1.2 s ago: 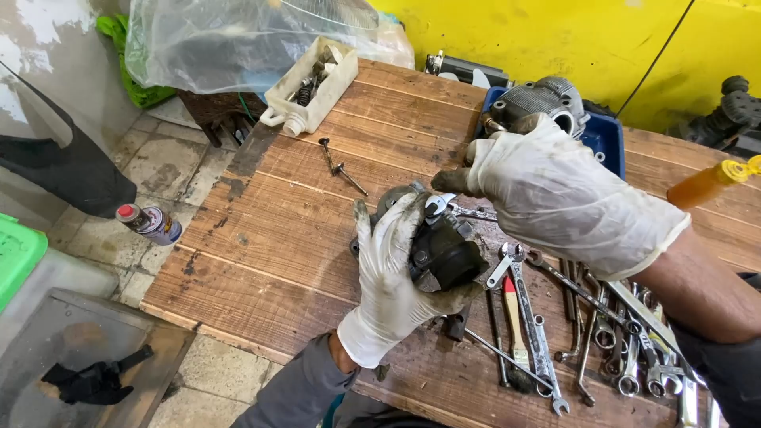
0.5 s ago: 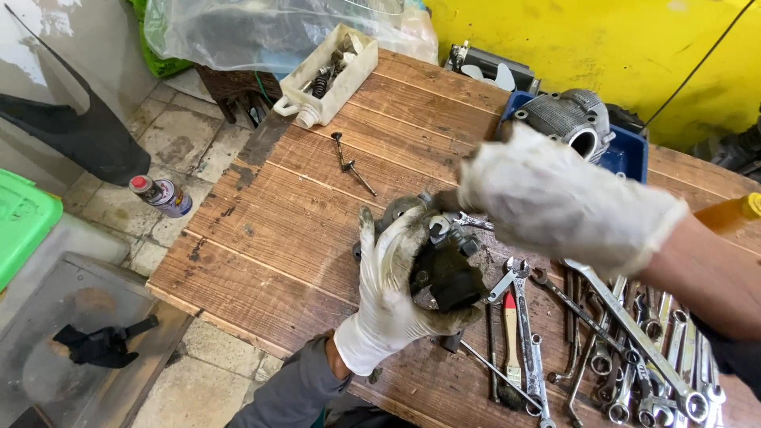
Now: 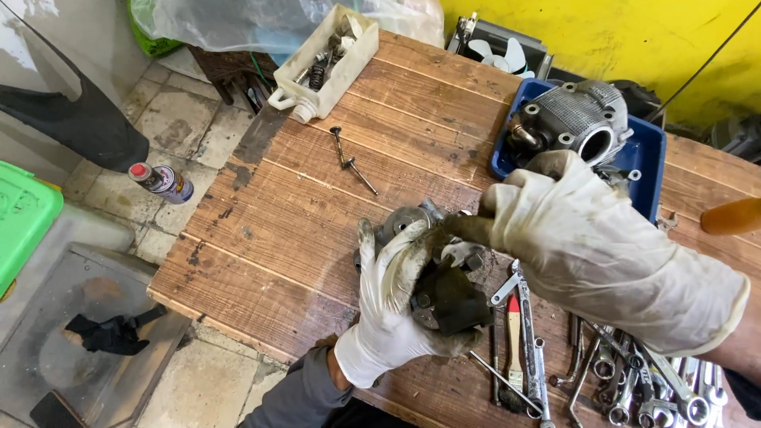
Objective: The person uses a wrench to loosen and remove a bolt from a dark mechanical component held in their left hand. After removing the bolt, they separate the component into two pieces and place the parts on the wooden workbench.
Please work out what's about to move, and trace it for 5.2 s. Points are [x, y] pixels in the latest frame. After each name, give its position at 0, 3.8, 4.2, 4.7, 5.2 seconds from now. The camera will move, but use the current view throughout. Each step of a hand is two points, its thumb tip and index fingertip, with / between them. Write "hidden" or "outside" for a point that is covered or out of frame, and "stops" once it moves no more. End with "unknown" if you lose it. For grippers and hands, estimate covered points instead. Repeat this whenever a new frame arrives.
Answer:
small open-end wrench: [460, 250] [449, 254] [454, 240] [444, 241] [443, 242]
left hand: [484, 333]/[427, 241] [440, 313]/[418, 240] [454, 347]/[418, 234] [425, 287]/[417, 247] [445, 316]/[438, 241]
right hand: [510, 210]/[475, 217] [489, 255]/[496, 261] [497, 228]/[468, 208] [463, 245]/[463, 212] [469, 184]/[464, 198]

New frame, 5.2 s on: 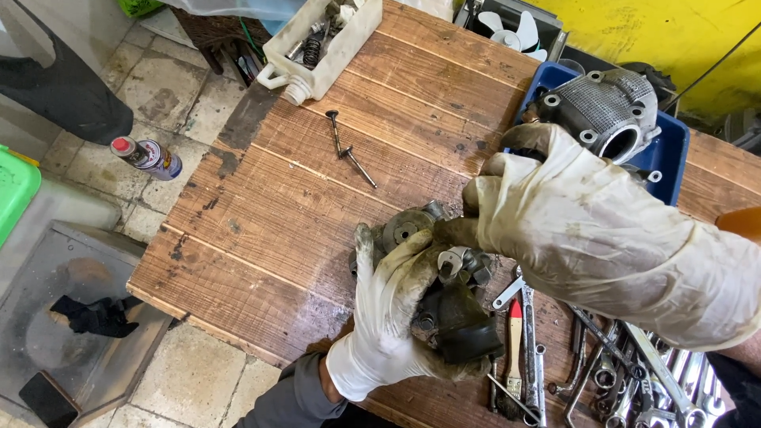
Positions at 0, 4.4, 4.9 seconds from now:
small open-end wrench: [454, 258] [478, 257] [458, 258]
left hand: [453, 340]/[447, 253] [491, 369]/[440, 257] [496, 371]/[439, 262]
right hand: [488, 194]/[480, 209] [536, 265]/[521, 253] [521, 182]/[513, 158]

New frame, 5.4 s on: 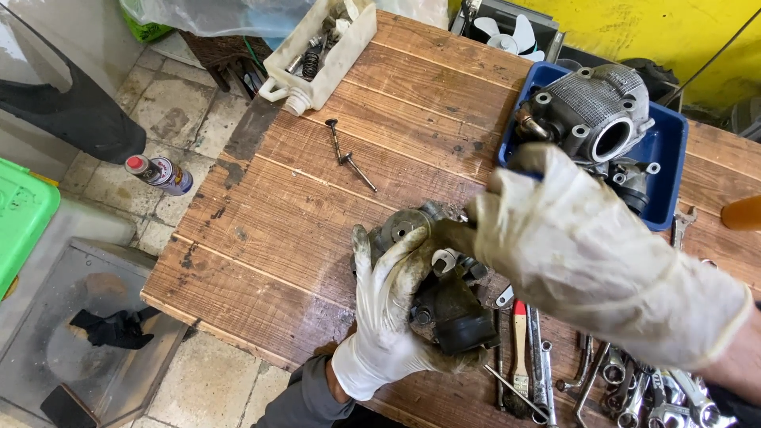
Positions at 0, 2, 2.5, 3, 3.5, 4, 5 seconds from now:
dark engine component with black intake boot: [436, 289] [439, 289] [438, 292] [438, 292] [444, 291] [442, 300] [455, 248]
small open-end wrench: [448, 256] [451, 256] [448, 256] [453, 263] [478, 250] [536, 318] [548, 209]
left hand: [477, 367]/[422, 254] [485, 358]/[431, 254] [469, 373]/[427, 255] [487, 357]/[430, 259] [495, 352]/[430, 260] [438, 342]/[482, 254] [483, 283]/[448, 208]
right hand: [502, 225]/[508, 208] [524, 166]/[518, 168] [479, 193]/[492, 203] [492, 280]/[464, 235] [536, 270]/[480, 217] [491, 370]/[520, 268] [517, 240]/[516, 182]

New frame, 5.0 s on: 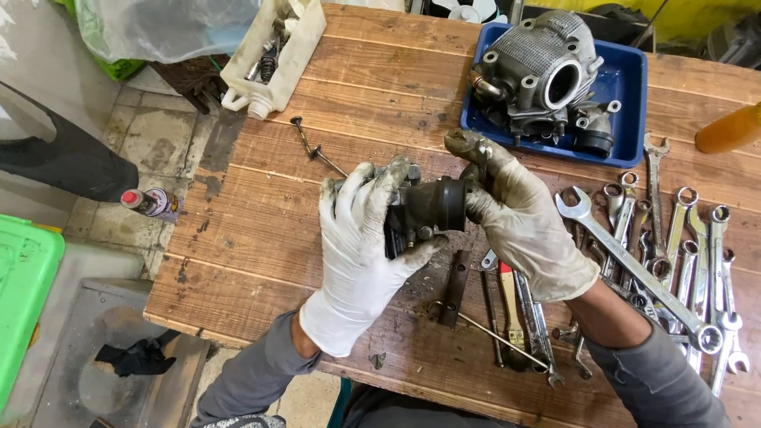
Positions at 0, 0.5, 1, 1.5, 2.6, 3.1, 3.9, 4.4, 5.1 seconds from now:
dark engine component with black intake boot: [407, 214] [415, 206] [434, 196] [432, 183] stops
small open-end wrench: [485, 160] [491, 131] [489, 168] [487, 201] [485, 210] [482, 200] [483, 214] [482, 204] [498, 228]
left hand: [442, 244]/[391, 177] [441, 224]/[402, 165] [461, 217]/[435, 149] [461, 203]/[475, 130] [452, 192]/[468, 135] stops
right hand: [459, 194]/[454, 141] [470, 171]/[462, 108] [545, 163]/[530, 136] [501, 219]/[503, 189] [504, 216]/[488, 196] [495, 207]/[475, 193] [493, 221]/[474, 205] [491, 205]/[470, 198] [513, 248]/[494, 230]

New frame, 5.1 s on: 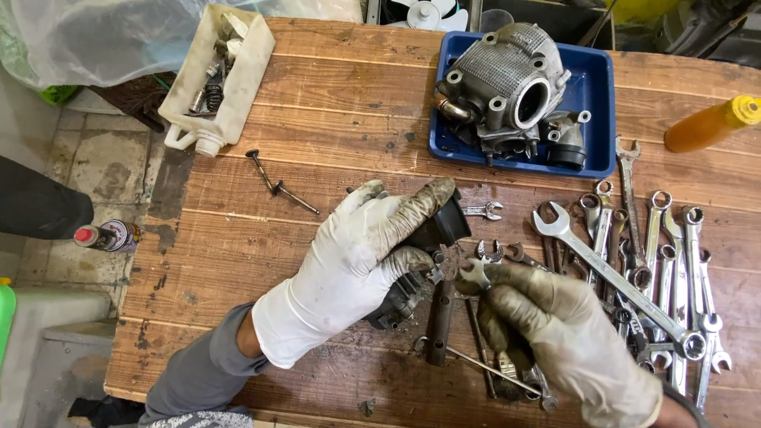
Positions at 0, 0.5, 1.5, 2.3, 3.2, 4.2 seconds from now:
small open-end wrench: [479, 277] [459, 262] [467, 276] [448, 270] [462, 268] [459, 266]
right hand: [497, 302]/[475, 277] [473, 267]/[450, 259] [483, 294]/[462, 299] [457, 291]/[432, 307] [475, 273]/[469, 306] [473, 275]/[449, 273]

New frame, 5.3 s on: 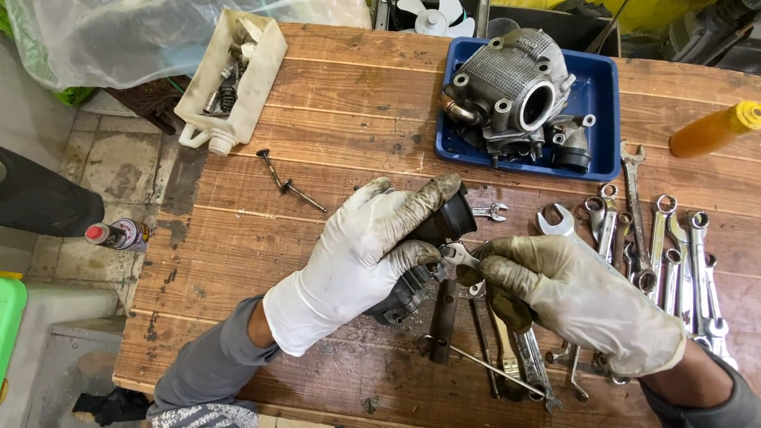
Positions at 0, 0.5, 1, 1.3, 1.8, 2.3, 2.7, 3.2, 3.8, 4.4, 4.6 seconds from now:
small open-end wrench: [465, 258] [447, 271] [463, 266] [464, 254] [458, 277] [469, 261] [464, 254] [451, 271] [465, 259] [462, 254] [454, 259]
right hand: [479, 266]/[453, 268] [449, 298]/[419, 309] [480, 275]/[454, 288] [480, 262]/[456, 265] [463, 303]/[438, 297] [488, 273]/[463, 279] [482, 260]/[451, 264] [458, 298]/[430, 308] [479, 266]/[462, 282] [472, 261]/[457, 281] [467, 277]/[452, 313]

